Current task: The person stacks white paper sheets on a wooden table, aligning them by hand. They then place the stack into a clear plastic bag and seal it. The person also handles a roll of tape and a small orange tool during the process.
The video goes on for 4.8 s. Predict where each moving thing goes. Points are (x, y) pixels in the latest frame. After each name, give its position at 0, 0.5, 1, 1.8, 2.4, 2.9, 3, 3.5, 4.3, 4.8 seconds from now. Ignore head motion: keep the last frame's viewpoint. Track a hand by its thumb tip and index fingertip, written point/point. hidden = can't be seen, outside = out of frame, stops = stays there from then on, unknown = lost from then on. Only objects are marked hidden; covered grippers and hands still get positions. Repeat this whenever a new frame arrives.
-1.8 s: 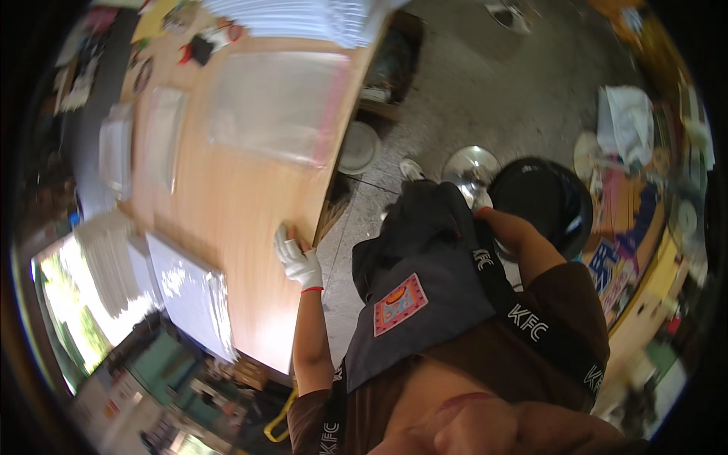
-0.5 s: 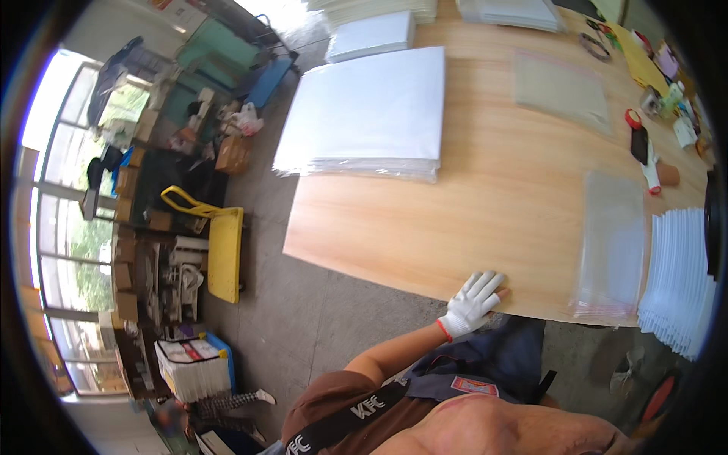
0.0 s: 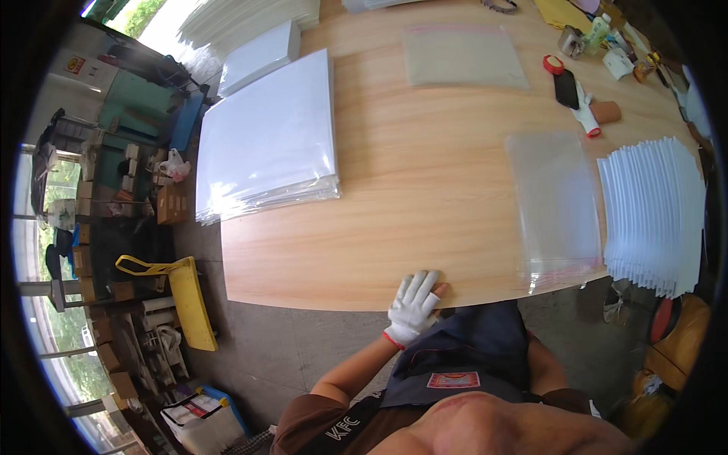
left hand: (436, 309)/(443, 284) (446, 320)/(455, 302) (462, 338)/(459, 338) (468, 338)/(466, 331) (413, 265)/(413, 250) (438, 254)/(425, 234) (434, 254)/(420, 237) (433, 249)/(421, 235) (423, 270)/(438, 241) (435, 304)/(454, 277)
right hand: (528, 332)/(527, 330) (527, 331)/(522, 330) (531, 339)/(531, 333) (540, 327)/(540, 321) (520, 293)/(523, 285) (548, 334)/(549, 333) (526, 315)/(528, 311) (472, 370)/(477, 359) (469, 364)/(471, 358) (461, 378)/(469, 371)

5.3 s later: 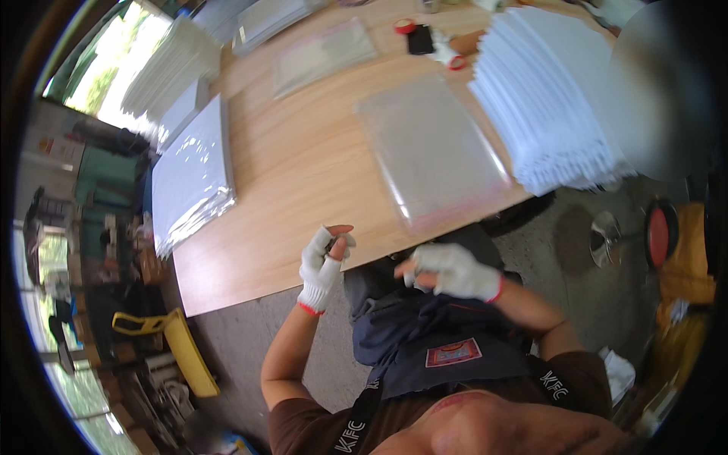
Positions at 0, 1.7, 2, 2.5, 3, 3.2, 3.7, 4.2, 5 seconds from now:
tall stack of white paper: (546, 108) (548, 102) (549, 110) (561, 97) (572, 111) stops
thin bundle of white sheets: (574, 80) (543, 75) (546, 85) (554, 60) (598, 65) (595, 56) (592, 66) (603, 99) (492, 208)
left hand: (343, 240)/(349, 234) (495, 129)/(493, 129) (513, 135)/(495, 124) (525, 129)/(506, 116) outside outside (451, 234)/(460, 207) (434, 196)/(427, 179) (402, 197)/(410, 182)
right hand: (417, 282)/(401, 273) (600, 177)/(592, 163) (589, 179)/(586, 168) (614, 161)/(607, 154) (649, 125)/(632, 130) (645, 113)/(637, 120) (658, 140)/(644, 135) (665, 183)/(659, 166) (561, 242)/(549, 226)

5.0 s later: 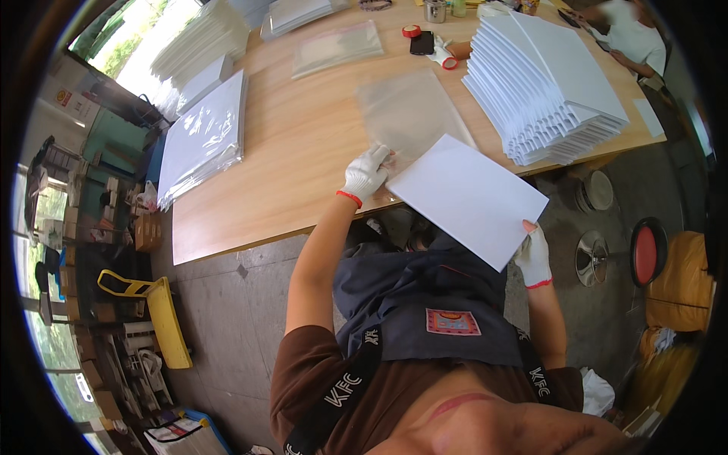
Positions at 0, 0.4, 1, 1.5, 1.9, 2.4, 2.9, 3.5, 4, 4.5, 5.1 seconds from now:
thin bundle of white sheets: (469, 199) (464, 189) (448, 205) (415, 159) (410, 154) (394, 148) (406, 139) (409, 134) (402, 139) (390, 150) (399, 154)
clear plastic bag: (415, 123) (412, 127) (429, 188) (417, 165) (413, 160) (400, 148) (414, 137) (416, 133) (409, 138) (397, 154) (402, 160)
left hand: (381, 167)/(389, 156) (381, 162)/(393, 153) (430, 192)/(414, 182) (428, 232)/(432, 226) (389, 220)/(395, 220) (386, 212)/(392, 212) (394, 211)/(396, 209) (394, 212)/(395, 213) (389, 219)/(391, 217) (384, 223)/(388, 223) (374, 224)/(379, 227)
right hand: (524, 221)/(515, 208) (515, 222)/(513, 213) (501, 238)/(488, 233) (453, 212)/(442, 207) (428, 233)/(419, 232) (427, 189)/(403, 177) (449, 110)/(452, 96) (456, 102)/(461, 88) (451, 101)/(455, 89) (433, 153)/(427, 142) (390, 230)/(392, 224)

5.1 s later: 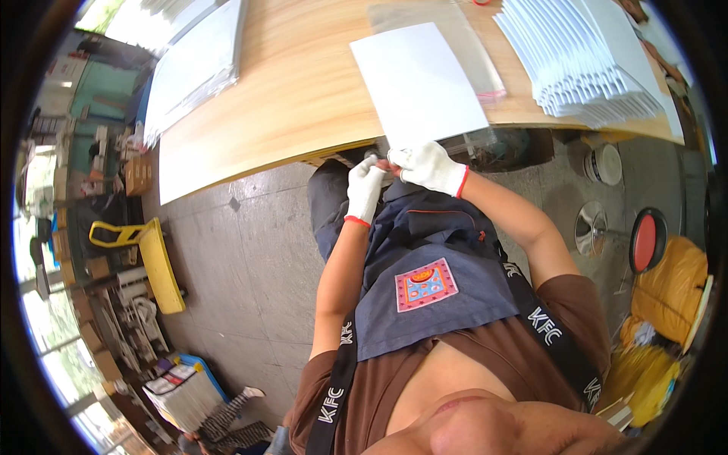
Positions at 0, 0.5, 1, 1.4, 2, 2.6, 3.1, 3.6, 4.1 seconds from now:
thin bundle of white sheets: (419, 86) (422, 97) (419, 96) (412, 102) (404, 82) (288, 104) stops
clear plastic bag: (421, 93) (424, 105) (418, 99) (412, 103) (404, 82) (288, 104) stops
thin bundle of white sheets: (623, 48) (623, 48) (623, 48) (623, 48) (623, 48) (623, 48) (623, 48) (627, 37) (621, 31)
left hand: (383, 161)/(388, 165) (365, 176)/(366, 167) (378, 177)/(380, 171) (363, 167)/(364, 166) (356, 134)/(352, 123) (282, 161)/(265, 147) (273, 155)/(255, 138) (324, 132)/(316, 113) (380, 119)/(380, 96)
right hand: (401, 169)/(405, 163) (517, 192)/(521, 196) (476, 150)/(479, 145) (475, 131)/(479, 143) (483, 121)/(482, 128) (366, 168)/(365, 179) (637, 100)/(631, 97) (652, 96)/(643, 96) (657, 77)/(648, 71)

